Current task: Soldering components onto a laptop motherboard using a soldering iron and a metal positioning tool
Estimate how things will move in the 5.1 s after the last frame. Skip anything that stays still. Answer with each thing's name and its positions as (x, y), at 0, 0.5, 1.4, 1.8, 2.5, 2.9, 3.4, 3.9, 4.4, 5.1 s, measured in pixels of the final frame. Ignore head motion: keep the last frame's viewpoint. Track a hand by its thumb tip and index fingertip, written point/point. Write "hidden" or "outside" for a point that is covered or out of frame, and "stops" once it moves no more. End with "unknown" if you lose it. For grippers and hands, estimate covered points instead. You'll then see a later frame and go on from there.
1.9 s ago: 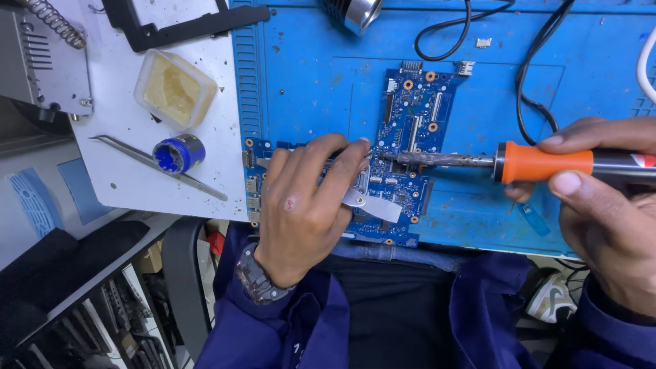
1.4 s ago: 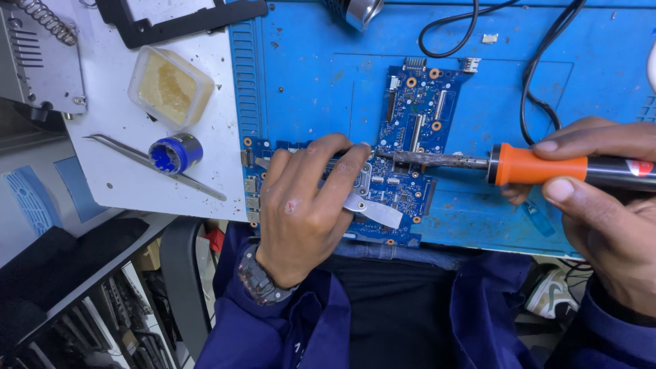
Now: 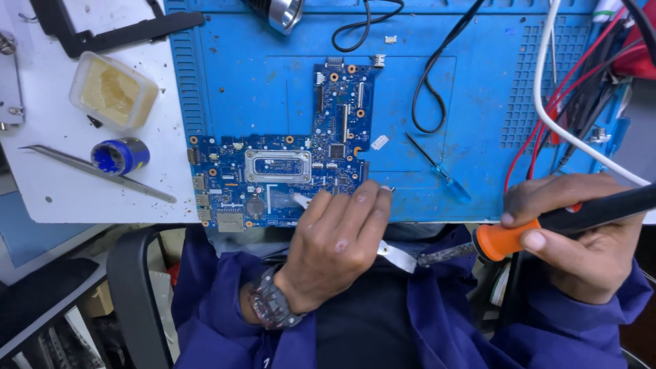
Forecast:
orange-handled soldering iron: (502, 239) (466, 194) (439, 260) (449, 200) (431, 151) (431, 149) (437, 152) (435, 153) (451, 151) (438, 149)
flat metal spatula tool: (364, 238) (251, 235) (239, 212) (232, 206) (219, 185) (214, 183) stops
left hand: (387, 192)/(382, 194) (312, 245)/(263, 157) (286, 236)/(254, 135) (279, 235)/(246, 129) (267, 150)/(240, 123) (246, 141)/(241, 127) stops
right hand: (520, 229)/(511, 217) (511, 214)/(500, 167) (467, 305)/(461, 283) (484, 222)/(477, 192) (455, 160)/(446, 136) (453, 158)/(441, 132) (457, 160)/(447, 133) (455, 163)/(446, 136) (474, 161)/(470, 142) (458, 161)/(453, 139)

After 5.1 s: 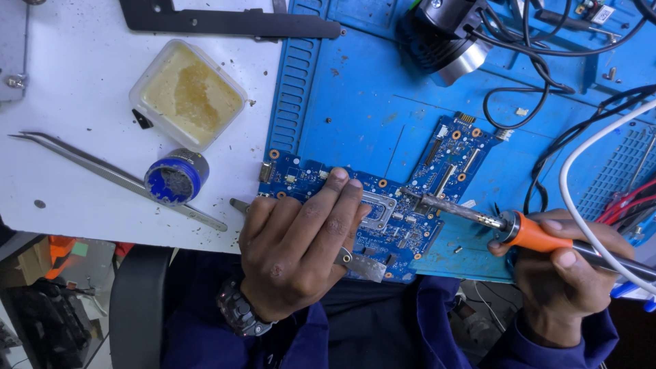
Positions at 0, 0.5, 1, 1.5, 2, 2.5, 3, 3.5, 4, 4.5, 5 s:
orange-handled soldering iron: (531, 234) (531, 236) (528, 238) (529, 240) (528, 240) (535, 237) (536, 234) (534, 239) (530, 237) (540, 238) (550, 254)
flat metal spatula tool: (316, 243) (316, 242) (316, 242) (315, 241) (314, 242) (314, 241) (313, 241) (313, 241) (312, 241) (315, 238) (317, 197)
left hand: (368, 204)/(357, 182) (367, 206)/(357, 184) (368, 205)/(357, 184) (367, 205)/(356, 182) (369, 207)/(356, 183) (368, 206)/(356, 183) (365, 208)/(356, 183) (369, 205)/(355, 182) (368, 207)/(355, 184) (373, 207)/(357, 184) outside
right hand: (557, 256)/(548, 228) (557, 257)/(548, 227) (552, 261)/(544, 229) (554, 262)/(548, 231) (554, 262)/(549, 231) (561, 259)/(558, 231) (560, 255)/(555, 226) (562, 261)/(555, 233) (555, 260)/(543, 226) (571, 259)/(562, 232) (589, 285)/(568, 244)

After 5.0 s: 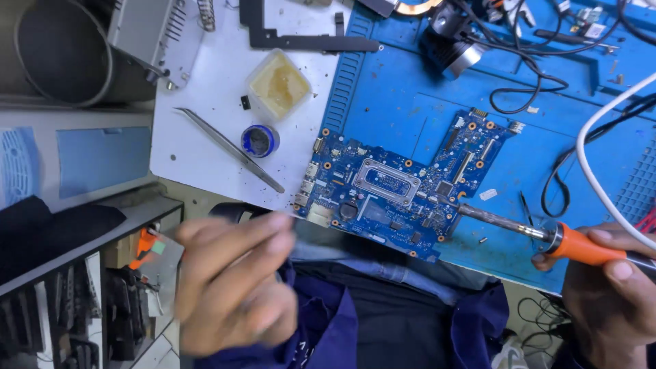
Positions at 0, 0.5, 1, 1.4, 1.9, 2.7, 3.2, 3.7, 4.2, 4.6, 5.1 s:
orange-handled soldering iron: (574, 245) (579, 247) (588, 269) (583, 254) (590, 253) (581, 240) (582, 234) (579, 228) (580, 226) (581, 230) (581, 243)
flat metal spatula tool: (353, 171) (356, 133) (385, 94) (381, 85) stops
curved metal tweezers: (231, 148) (231, 148) (231, 148) (231, 148) (231, 148) (235, 168) (221, 181) (157, 218) (227, 157) (278, 113) (284, 91)
left hand: (267, 286)/(283, 242) (356, 163)/(393, 127) (401, 179)/(423, 119) (212, 190)/(197, 148) (212, 183)/(232, 163) (224, 192)/(239, 163) (192, 217)/(219, 186) (184, 214)/(161, 221) (219, 175)/(212, 153) (241, 149)/(257, 117) (261, 127)/(270, 97)
right hand: (615, 274)/(593, 236) (612, 267)/(606, 237) (618, 288)/(604, 255) (618, 276)/(606, 240) (623, 277)/(614, 239) (612, 263)/(602, 227) (616, 256)/(601, 222) (614, 248)/(597, 214) (617, 245)/(601, 213) (618, 249)/(603, 217) (614, 268)/(597, 232)

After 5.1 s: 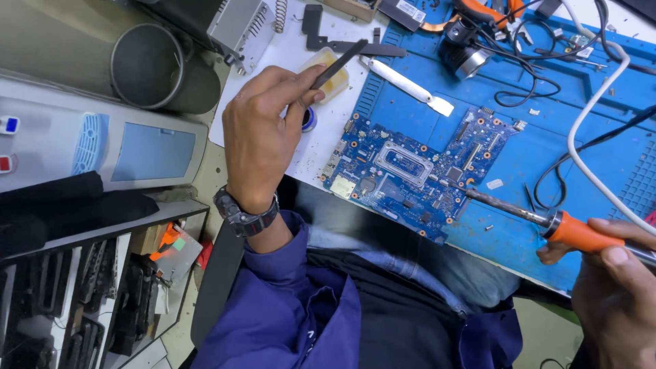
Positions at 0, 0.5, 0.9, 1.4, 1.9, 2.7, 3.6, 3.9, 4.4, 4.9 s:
orange-handled soldering iron: (578, 234) (572, 238) (567, 240) (570, 241) (579, 235) (566, 215) (549, 222) (548, 224) (547, 221) (548, 217)
curved metal tweezers: (330, 72) (339, 71) (340, 76) (334, 69) (308, 132) (384, 176) (390, 182) (389, 184) (384, 180) (384, 180)
left hand: (311, 88)/(322, 66) (323, 85)/(330, 67) (325, 88)/(331, 72) (317, 85)/(323, 75) (359, 135)/(349, 124) (404, 166)/(406, 157) (421, 171)/(409, 161) (420, 172)/(408, 162) (415, 169)/(402, 159) (414, 163)/(400, 154)
right hand: (608, 254)/(593, 225) (608, 258)/(586, 226) (608, 262)/(585, 227) (606, 262)/(586, 228) (615, 256)/(595, 225) (597, 233)/(589, 214) (570, 233)/(559, 216) (572, 237)/(562, 217) (570, 237)/(561, 213) (572, 230)/(565, 208)

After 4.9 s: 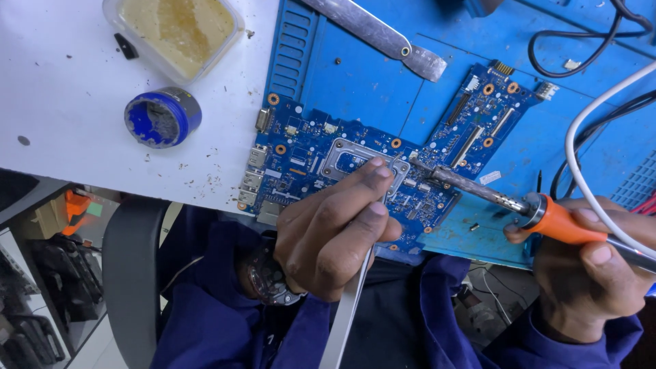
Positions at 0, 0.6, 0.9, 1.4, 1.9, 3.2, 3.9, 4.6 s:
left hand: (399, 219)/(378, 215) (397, 210)/(375, 212) (396, 203)/(375, 212) (393, 207)/(373, 212) (395, 209)/(371, 210) (392, 210)/(371, 207) (400, 215)/(372, 210) (394, 212)/(371, 209)
right hand: (589, 247)/(582, 211) (595, 247)/(582, 212) (598, 245)/(580, 218) (605, 246)/(591, 211) (599, 239)/(591, 211) (594, 246)/(593, 221) (597, 251)/(595, 225) (598, 245)/(595, 219)

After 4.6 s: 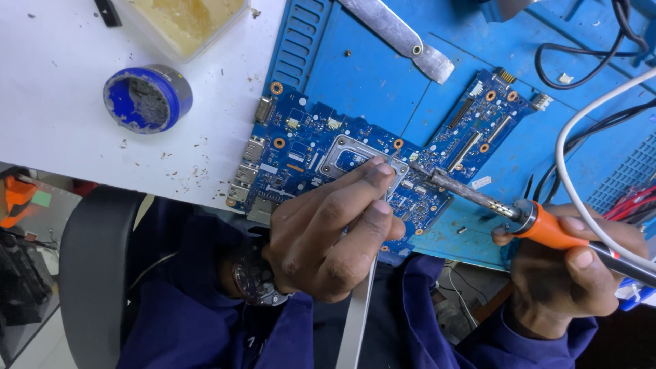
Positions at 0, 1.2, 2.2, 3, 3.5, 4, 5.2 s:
orange-handled soldering iron: (546, 228) (553, 225) (566, 225) (551, 229) (550, 228) (562, 229) (618, 281)
curved metal tweezers: (363, 283) (363, 283) (364, 279) (379, 246) (376, 246) (375, 246) outside
left hand: (404, 216)/(384, 213) (403, 218)/(382, 213) (404, 215)/(381, 214) (407, 220)/(383, 206) (406, 218)/(382, 207) (406, 219)/(381, 206) outside
right hand: (578, 252)/(575, 227) (584, 248)/(573, 223) (593, 254)/(598, 231) (586, 245)/(564, 230) (582, 250)/(563, 223) (595, 252)/(583, 230) outside/(644, 273)

